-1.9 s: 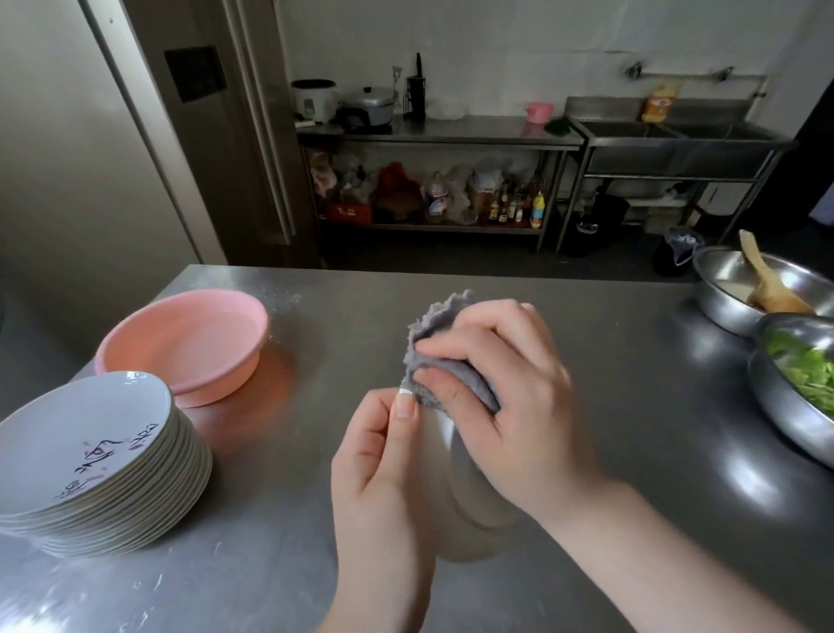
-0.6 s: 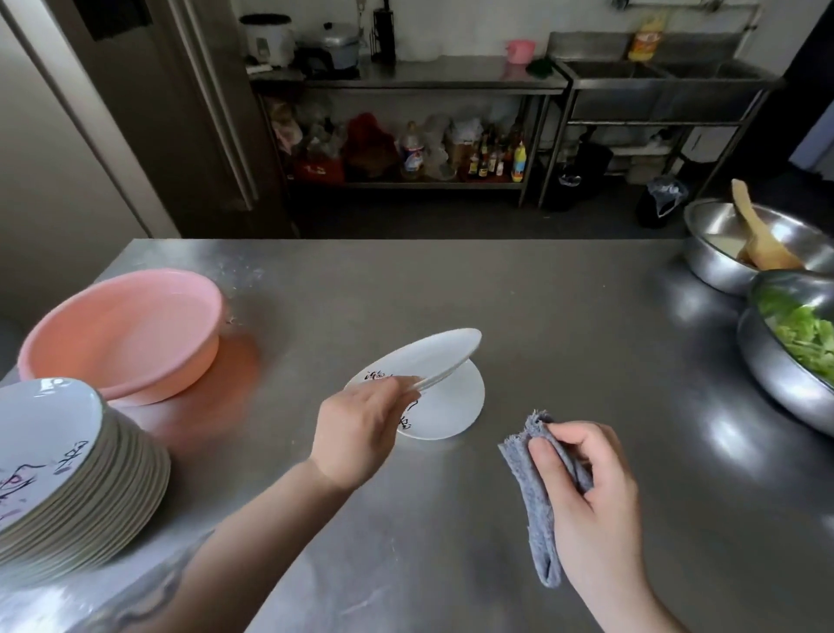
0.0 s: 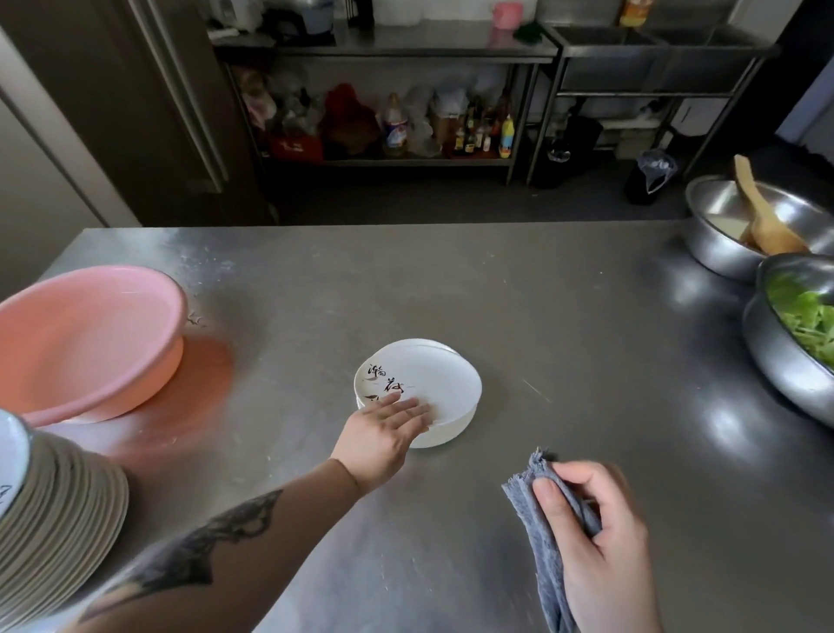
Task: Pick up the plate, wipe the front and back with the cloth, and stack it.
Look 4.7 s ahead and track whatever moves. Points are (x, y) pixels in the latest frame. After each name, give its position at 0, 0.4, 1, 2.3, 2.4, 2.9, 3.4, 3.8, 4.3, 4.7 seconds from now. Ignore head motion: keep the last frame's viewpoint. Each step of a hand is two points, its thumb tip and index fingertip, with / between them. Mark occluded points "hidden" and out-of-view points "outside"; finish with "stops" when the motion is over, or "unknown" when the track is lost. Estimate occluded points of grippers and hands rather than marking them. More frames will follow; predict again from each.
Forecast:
gray cloth: (547, 525) (533, 534) (522, 547) (153, 599) (75, 599) outside outside outside (369, 617) (544, 596)
white plate with calligraphy: (8, 459) (8, 459) (8, 459) (8, 459) (8, 459) (29, 485) (32, 477) (0, 488) (314, 525) (435, 548)
left hand: (408, 435)/(423, 426) (419, 445)/(428, 421) (431, 429)/(430, 430) outside outside outside outside outside (143, 552)/(131, 529) (359, 576)/(346, 565)
right hand: (538, 487)/(547, 483) (522, 486)/(529, 491) (513, 506)/(520, 501) (129, 581)/(105, 584) (61, 577)/(25, 578) outside outside outside (372, 560)/(367, 556) (523, 561)/(527, 555)

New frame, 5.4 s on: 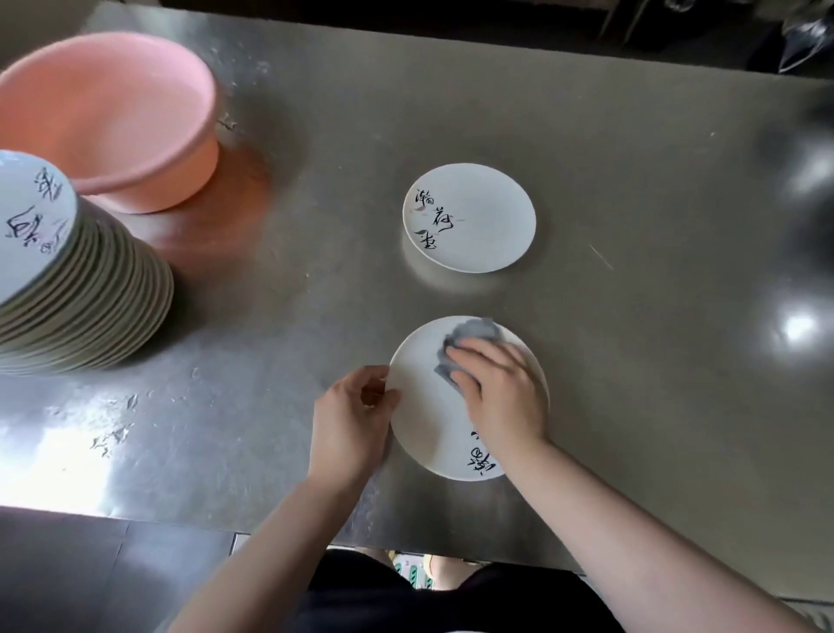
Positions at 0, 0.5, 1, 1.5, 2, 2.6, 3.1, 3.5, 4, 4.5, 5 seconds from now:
gray cloth: (467, 345) (445, 382) (463, 328) (474, 325) (470, 331) (481, 336) (472, 337) (508, 337) (504, 389) (504, 411) (536, 422)
white plate with calligraphy: (467, 398) (463, 405) (460, 400) (464, 411) (459, 409) (455, 404) (452, 400) (455, 374) stops
left hand: (395, 395)/(404, 378) (386, 395)/(395, 381) (414, 331)/(419, 332) (442, 332)/(443, 334) (442, 330)/(436, 335) (432, 328)/(428, 330) (428, 331)/(419, 339) (392, 339)/(386, 353) (390, 337)/(390, 350) (383, 371)/(382, 363) (451, 452)/(446, 436)
right hand: (457, 376)/(450, 355) (448, 422)/(433, 403) (472, 354)/(461, 342) (480, 355)/(468, 348) (478, 361)/(465, 355) (491, 367)/(476, 358) (479, 362)/(469, 355) (520, 364)/(505, 355) (503, 421)/(490, 409) (497, 401)/(488, 380) (524, 401)/(529, 385)

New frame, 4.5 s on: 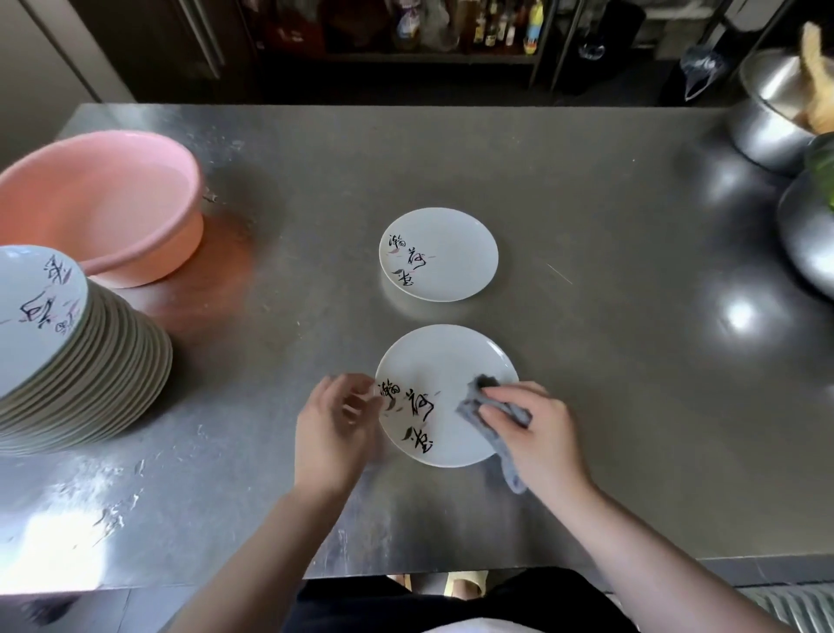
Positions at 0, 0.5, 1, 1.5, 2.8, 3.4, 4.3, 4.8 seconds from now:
gray cloth: (495, 420) (525, 424) (564, 331) (497, 102) (553, 33) (669, 75) (439, 162) (636, 69)
white plate with calligraphy: (446, 394) (445, 393) (434, 343) (524, 198) (491, 211) (493, 178) (492, 147) (500, 129)
left hand: (380, 400)/(379, 393) (454, 468)/(447, 453) (365, 306)/(378, 325) (355, 138)/(426, 135) (406, 66)/(451, 110) (314, 43)/(380, 43) (339, 127)/(438, 140) (342, 83)/(388, 109)
right hand: (488, 412)/(477, 394) (511, 408)/(512, 391) (551, 311)/(558, 287) (484, 158)/(476, 106) outside (635, 4)/outside (417, 194)/(414, 190) outside

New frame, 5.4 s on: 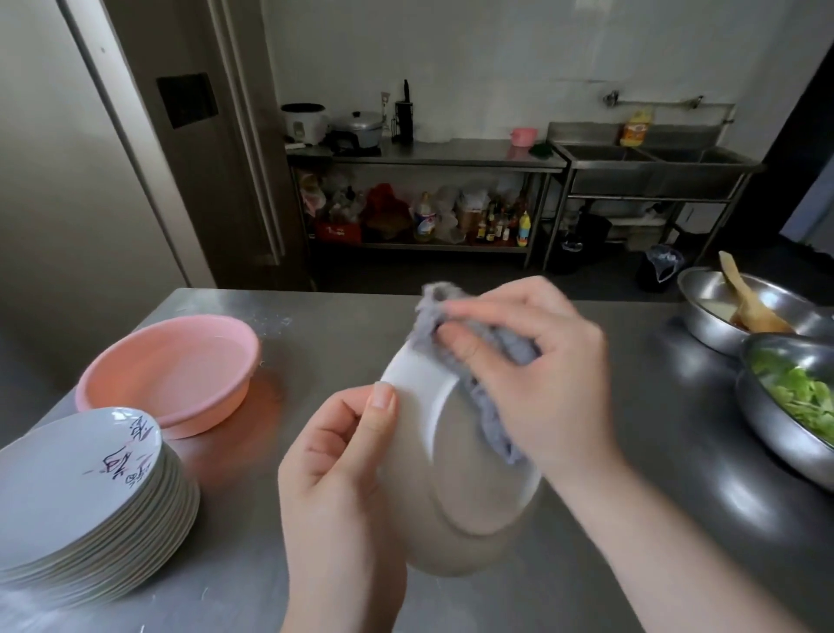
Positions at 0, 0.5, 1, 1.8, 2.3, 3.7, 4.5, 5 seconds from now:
gray cloth: (476, 350) (472, 325) (447, 419) (481, 364) (557, 499) (534, 536) (177, 545) (135, 525)
white plate with calligraphy: (456, 454) (453, 428) (421, 367) (433, 364) (446, 392) (445, 416) stops
white plate with calligraphy: (63, 486) (63, 486) (63, 486) (63, 486) (63, 486) (63, 486) (123, 474) (153, 474)
left hand: (390, 388)/(408, 403) (373, 370)/(391, 385) (322, 352)/(368, 359) (338, 348)/(364, 350) (429, 396)/(430, 406) (431, 495)/(432, 477) outside outside
right hand: (442, 325)/(444, 304) (453, 314)/(450, 297) (431, 443)/(424, 433) (468, 358)/(462, 346) (556, 459)/(559, 450) (517, 504)/(519, 492) (168, 523)/(153, 514) (134, 499)/(121, 487)

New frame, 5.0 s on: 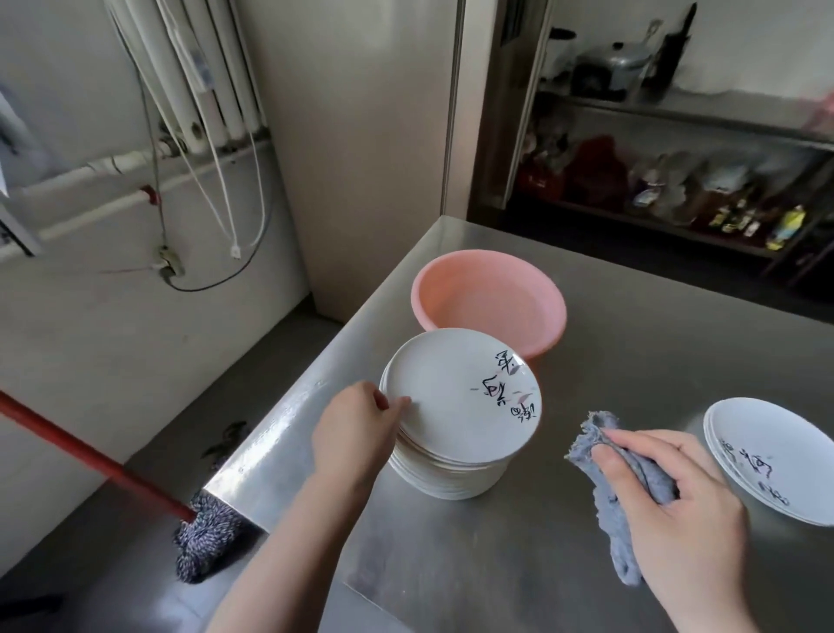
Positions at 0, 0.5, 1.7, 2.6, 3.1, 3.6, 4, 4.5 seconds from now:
gray cloth: (615, 486) (609, 464) outside outside (781, 627) (817, 606) (808, 606) (779, 593)
white plate with calligraphy: (464, 395) (454, 390) outside outside outside outside outside outside
left hand: (400, 397)/(382, 419) (392, 384)/(378, 401) outside/(737, 603) (699, 609)/(710, 591) (715, 602)/(722, 581) (703, 622)/(693, 629) (719, 613)/(712, 611) (731, 592)/(724, 589)
right hand: (596, 454)/(601, 441) (593, 430)/(598, 420) outside outside outside/(769, 632) outside/(810, 614) outside/(798, 612) (789, 623)/(768, 605)

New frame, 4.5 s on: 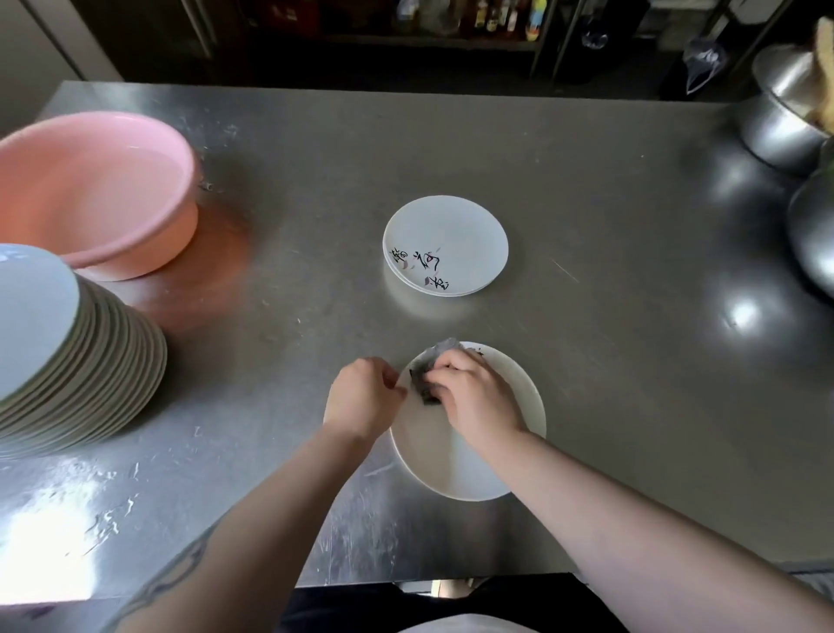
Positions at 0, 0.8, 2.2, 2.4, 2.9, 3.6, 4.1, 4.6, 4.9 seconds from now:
gray cloth: (431, 368) (459, 367) (486, 438) (528, 431) (529, 440) (556, 302) (472, 231) (532, 117) (506, 79)
white plate with calligraphy: (468, 420) (481, 431) (449, 404) (446, 403) (445, 400) (469, 313) (468, 276) (446, 265) (459, 252)
left hand: (397, 387)/(394, 387) (414, 419)/(402, 422) (383, 366)/(380, 375) (385, 388)/(379, 374) (454, 486)/(457, 460) (364, 292)/(407, 300) (361, 238)/(391, 252) (380, 219)/(416, 202) (357, 192)/(386, 194)
right hand: (438, 388)/(425, 382) (465, 384)/(451, 372) (488, 457)/(472, 449) (524, 416)/(518, 402) (523, 417)/(531, 401) (531, 294)/(533, 262) (470, 241)/(448, 199) (495, 62)/outside (473, 51)/outside

